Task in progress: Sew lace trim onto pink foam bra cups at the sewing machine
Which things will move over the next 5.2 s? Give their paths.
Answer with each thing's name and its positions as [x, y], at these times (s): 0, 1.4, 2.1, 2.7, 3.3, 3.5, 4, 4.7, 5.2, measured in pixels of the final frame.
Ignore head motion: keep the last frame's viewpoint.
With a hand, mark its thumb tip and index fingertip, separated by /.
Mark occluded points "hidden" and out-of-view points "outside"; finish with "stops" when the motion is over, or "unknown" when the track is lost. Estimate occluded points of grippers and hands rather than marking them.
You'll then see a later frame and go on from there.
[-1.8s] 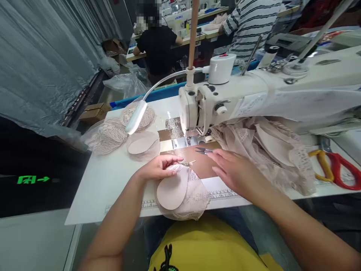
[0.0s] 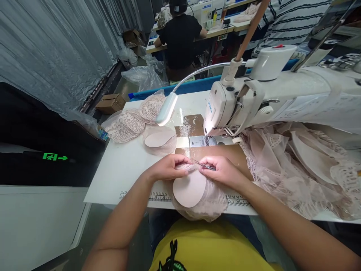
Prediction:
black thread snips: [205, 166] [202, 170] [191, 180] [183, 188] [212, 158] [203, 155] [204, 154] [201, 159] [198, 159]
pink foam bra cup with lace: [197, 193] [193, 194] [194, 193] [194, 198] [227, 195] stops
pink foam bra cup with lace: [160, 139] [160, 139] [160, 139] [167, 150] [178, 171] [178, 172] [177, 173] [178, 171] [178, 174]
left hand: [191, 174]/[194, 168] [196, 173]/[197, 173] [191, 179]/[195, 167] [172, 145]/[171, 133] [184, 150]/[182, 153] [182, 153]/[183, 151] [194, 160]/[191, 163] [194, 161]/[193, 166] [192, 165]/[190, 167]
right hand: [199, 169]/[200, 170] [204, 172]/[200, 170] [207, 159]/[203, 159] [190, 186]/[189, 188] [203, 163]/[202, 159] [194, 160]/[198, 163] [195, 156]/[195, 159] [195, 161]/[193, 159] [191, 159]/[191, 155]

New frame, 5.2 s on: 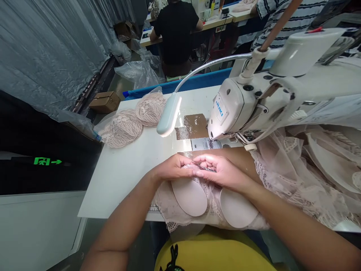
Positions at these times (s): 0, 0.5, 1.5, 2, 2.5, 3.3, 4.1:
pink foam bra cup with lace: [186, 196] [179, 189] [184, 191] [184, 194] [186, 197] [185, 194] [184, 200]
left hand: [198, 175]/[196, 176] [185, 170]/[183, 169] [200, 173]/[187, 176] [197, 172]/[193, 175] [199, 178]/[187, 178] [186, 154]/[193, 160] [196, 178]/[197, 168]
right hand: [197, 169]/[196, 162] [197, 166]/[196, 166] [197, 170]/[196, 168] [199, 173]/[197, 168] [199, 174]/[198, 171] [199, 170]/[207, 176] [203, 172]/[207, 176]

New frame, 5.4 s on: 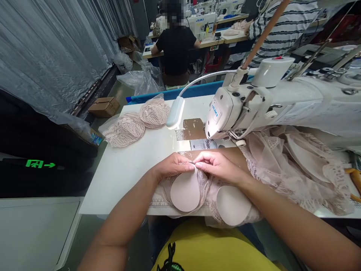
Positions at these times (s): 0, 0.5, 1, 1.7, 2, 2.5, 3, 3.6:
black thread snips: [196, 163] [199, 164] [197, 161] [258, 190] [242, 174] [246, 183] [250, 191] [328, 181]
pink foam bra cup with lace: [233, 205] [233, 205] [233, 205] [234, 202] [219, 195] [150, 114] stops
pink foam bra cup with lace: [185, 190] [184, 188] [185, 187] [185, 190] [166, 199] [116, 127] [123, 129] [123, 129]
left hand: [196, 169]/[187, 173] [197, 167]/[197, 171] [196, 165]/[192, 172] [192, 177]/[191, 173] [172, 182]/[169, 189] [125, 126]/[125, 115] [182, 142]/[180, 132] [304, 212]/[319, 202]
right hand: [196, 164]/[195, 166] [200, 167]/[198, 166] [201, 163]/[199, 164] [249, 188]/[251, 188] [231, 179]/[228, 186] [157, 129]/[152, 130] [245, 190]/[234, 184] [309, 173]/[304, 168]

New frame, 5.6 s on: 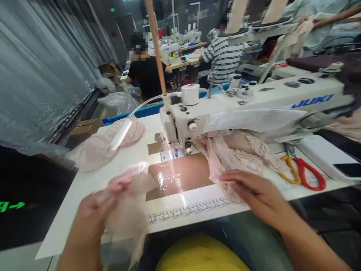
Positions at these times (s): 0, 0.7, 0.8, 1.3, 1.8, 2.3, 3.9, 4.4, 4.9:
black thread snips: [237, 175] [149, 188] [151, 193] [149, 193] [164, 186] hidden [214, 170] stops
pink foam bra cup with lace: [127, 220] [147, 229] [147, 231] [137, 236] [130, 240] [102, 193] stops
pink foam bra cup with lace: [134, 177] [125, 185] [125, 185] [125, 185] [125, 185] [148, 187] hidden hidden outside
left hand: [124, 193]/[129, 188] [145, 207]/[151, 189] [146, 213]/[149, 201] [139, 218]/[147, 202] [129, 227]/[145, 199] [155, 204]/[158, 187] outside/[252, 252] [250, 259]/[242, 219] outside/[204, 252]
right hand: [232, 185]/[222, 181] [161, 194]/[155, 191] [154, 194]/[152, 193] [151, 196]/[152, 196] [167, 190]/[165, 188] [194, 183]/[190, 170] unknown

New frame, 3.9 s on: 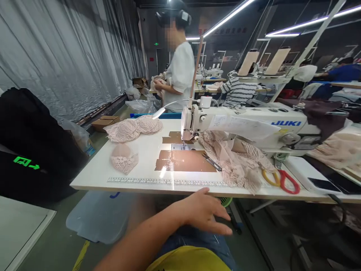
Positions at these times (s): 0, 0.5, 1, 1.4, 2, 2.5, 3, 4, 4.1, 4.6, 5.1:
pink foam bra cup with lace: hidden hidden [202, 209] [194, 209] [195, 227] [192, 205] [187, 181] [187, 171] [186, 166] [184, 157] [184, 156]
left hand: [228, 221]/[230, 210] [228, 216]/[228, 195] [192, 233]/[195, 209] [188, 221]/[187, 221] [190, 238]/[193, 212] [184, 207]/[180, 222] [157, 189]/[184, 191] [183, 179]/[183, 174] [183, 177]/[182, 176] [182, 163]/[181, 166] [182, 157]/[179, 163]

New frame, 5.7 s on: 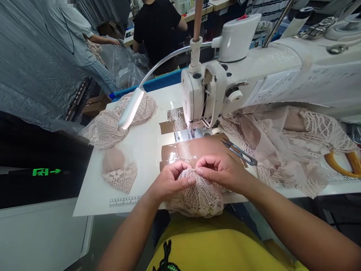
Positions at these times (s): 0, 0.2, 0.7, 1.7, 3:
pink foam bra cup with lace: [196, 195] [195, 194] [197, 196] [177, 150] [177, 142]
left hand: [196, 179]/[191, 177] [194, 174]/[192, 176] [196, 173]/[193, 177] [196, 154]/[192, 155] [190, 140]/[194, 136]
right hand: [196, 170]/[200, 177] [198, 165]/[197, 172] [195, 169]/[200, 175] [200, 150]/[196, 152] [205, 145]/[195, 143]

